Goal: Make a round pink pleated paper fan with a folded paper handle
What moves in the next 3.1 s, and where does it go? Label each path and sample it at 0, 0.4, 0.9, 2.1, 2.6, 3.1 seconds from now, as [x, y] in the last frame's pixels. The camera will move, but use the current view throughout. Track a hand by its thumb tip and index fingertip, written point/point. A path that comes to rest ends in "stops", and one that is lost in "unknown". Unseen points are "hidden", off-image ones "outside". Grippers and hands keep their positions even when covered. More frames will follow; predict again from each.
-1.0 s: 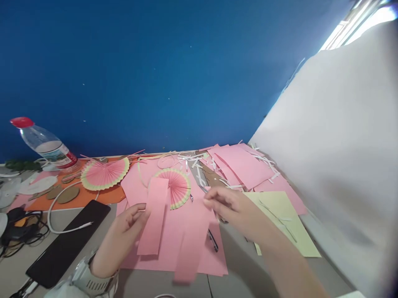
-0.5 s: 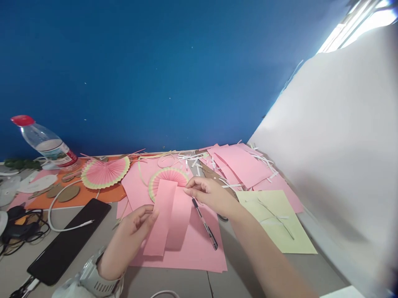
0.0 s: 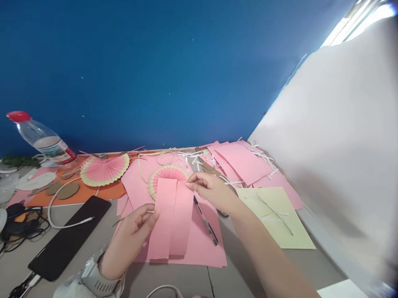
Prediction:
pink paper strip (handle piece): [162, 219] [162, 221] [156, 220] [184, 196] [186, 202] [184, 208]
left hand: [160, 215]/[160, 214] [160, 217]/[161, 215] [154, 211]/[156, 207] [161, 199]/[162, 200] unknown
right hand: [190, 183]/[192, 189] [189, 184]/[191, 190] [190, 186]/[192, 192] [201, 195]/[198, 191] [212, 201]/[200, 203] [202, 205]/[192, 204]

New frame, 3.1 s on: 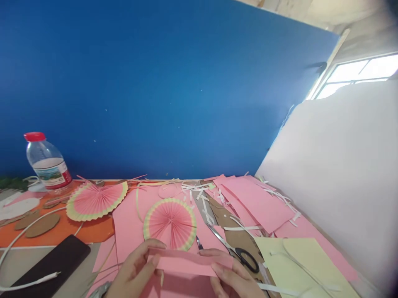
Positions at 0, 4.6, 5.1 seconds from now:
pink paper strip (handle piece): [188, 264] hidden [201, 211]

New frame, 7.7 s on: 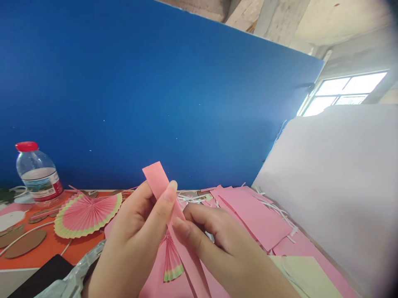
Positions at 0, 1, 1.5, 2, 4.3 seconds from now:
pink paper strip (handle piece): [178, 228] [169, 217] [146, 206] [134, 186] [205, 227]
left hand: [175, 185]/[171, 205] [167, 185]/[165, 195] unknown
right hand: [176, 214]/[199, 244] [175, 220]/[201, 246] [176, 230]/[198, 264] [183, 220]/[201, 249] [216, 217]/[224, 240]

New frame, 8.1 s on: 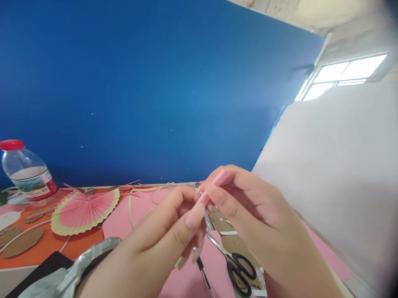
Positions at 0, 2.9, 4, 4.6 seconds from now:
left hand: [208, 203]/[211, 226] [201, 205]/[203, 223] [206, 198]/[207, 229] [199, 204]/[205, 212]
right hand: [207, 185]/[207, 204] [199, 186]/[201, 202] [201, 182]/[208, 204] [200, 179]/[205, 200]

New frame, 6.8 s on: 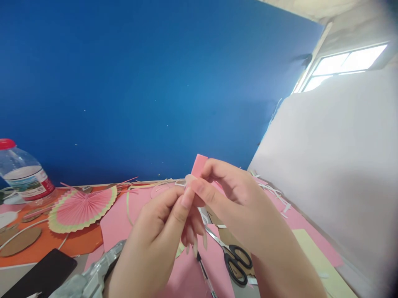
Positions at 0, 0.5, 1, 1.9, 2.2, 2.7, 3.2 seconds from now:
pink paper strip (handle piece): [192, 186] [198, 187] [198, 188] [205, 186] [196, 181] [192, 180] [205, 175]
left hand: [194, 193]/[202, 217] [200, 195]/[210, 215] [203, 200]/[215, 214] [198, 198]/[213, 215] [198, 199]/[206, 222] [190, 198]/[189, 232] [200, 206]/[209, 236]
right hand: [193, 170]/[203, 193] [197, 169]/[209, 193] [198, 163]/[207, 188] [202, 162]/[220, 188] [197, 170]/[211, 198] [194, 169]/[209, 198] [205, 159]/[216, 187]

